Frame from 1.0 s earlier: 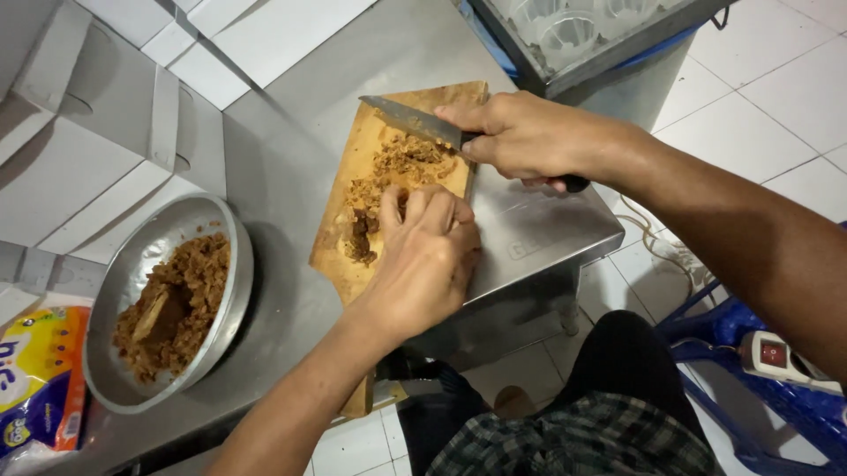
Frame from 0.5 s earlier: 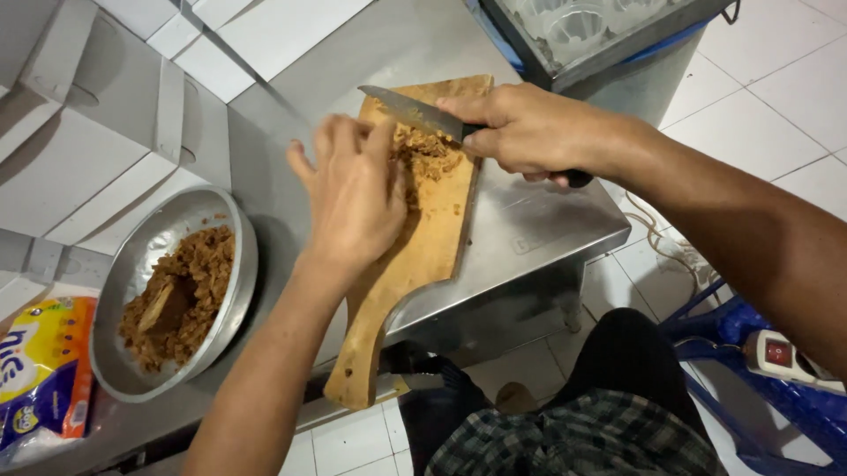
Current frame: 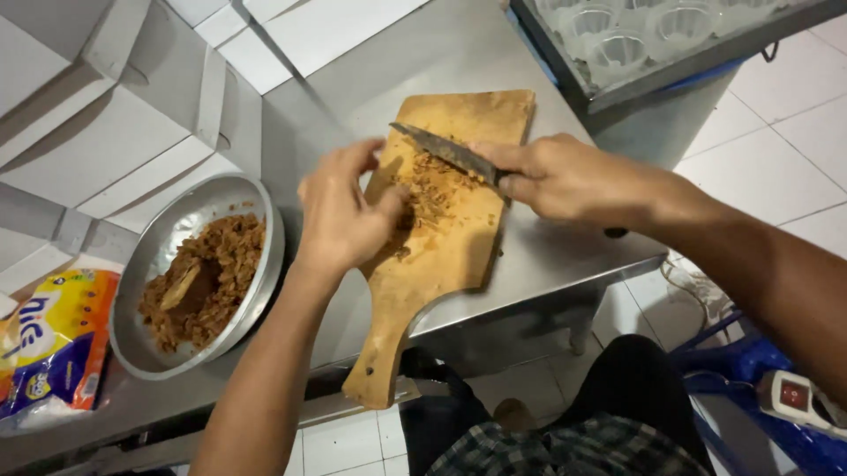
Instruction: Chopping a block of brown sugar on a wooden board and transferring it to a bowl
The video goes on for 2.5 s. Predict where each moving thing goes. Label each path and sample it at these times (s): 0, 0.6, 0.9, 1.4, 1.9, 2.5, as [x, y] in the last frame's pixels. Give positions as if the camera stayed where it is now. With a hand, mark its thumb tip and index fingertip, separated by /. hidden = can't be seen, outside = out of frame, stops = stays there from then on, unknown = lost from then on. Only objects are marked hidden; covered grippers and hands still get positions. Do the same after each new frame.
kitchen knife with black handle: [490, 173] [438, 228] [440, 213] [452, 210] [456, 195] [458, 194]
small chunk of brown sugar: [396, 219] [343, 201] [388, 213] [399, 216] [407, 215] [421, 213]
left hand: [393, 193]/[382, 144] [364, 209]/[329, 188] [403, 215]/[374, 202] [411, 218]/[390, 204] [420, 216]/[402, 199] [433, 187]/[423, 190]
right hand: [502, 185]/[471, 163] [465, 251]/[424, 226] [486, 243]/[440, 202] [476, 228]/[444, 194] [465, 206]/[457, 194] [506, 231]/[460, 182]

